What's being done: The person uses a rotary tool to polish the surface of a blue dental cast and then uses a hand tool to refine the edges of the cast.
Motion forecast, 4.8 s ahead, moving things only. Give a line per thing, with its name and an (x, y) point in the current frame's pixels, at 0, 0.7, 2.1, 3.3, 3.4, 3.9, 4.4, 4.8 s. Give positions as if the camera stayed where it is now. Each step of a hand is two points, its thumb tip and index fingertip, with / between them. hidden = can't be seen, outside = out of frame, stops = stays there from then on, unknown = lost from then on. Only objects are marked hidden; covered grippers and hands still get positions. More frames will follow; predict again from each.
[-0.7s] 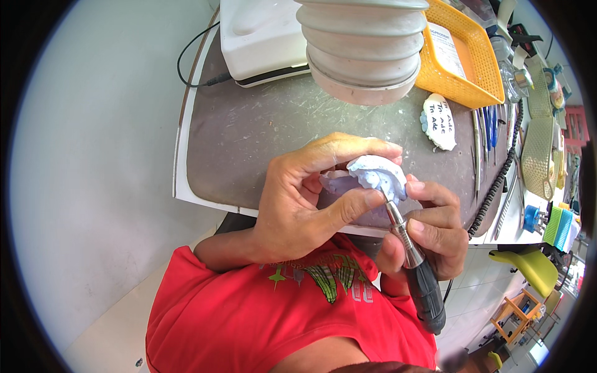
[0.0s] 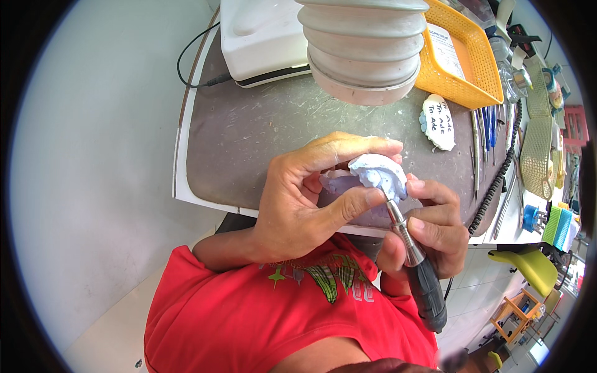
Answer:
blue dental cast: (381, 175) (379, 176) (369, 188) stops
black and silver rotary tool: (417, 266) (422, 263) (405, 269) stops
left hand: (381, 197)/(385, 143) (378, 197)/(384, 143) (371, 198)/(361, 169) (372, 198)/(363, 172) (372, 198)/(363, 172) (373, 201)/(366, 174) (372, 203)/(357, 170) (374, 200)/(363, 172)
right hand: (370, 237)/(410, 224) (377, 238)/(418, 220) (358, 249)/(400, 231) (358, 246)/(403, 231) (359, 247)/(403, 231) (360, 246)/(405, 230) (360, 251)/(402, 231) (360, 251)/(404, 232)

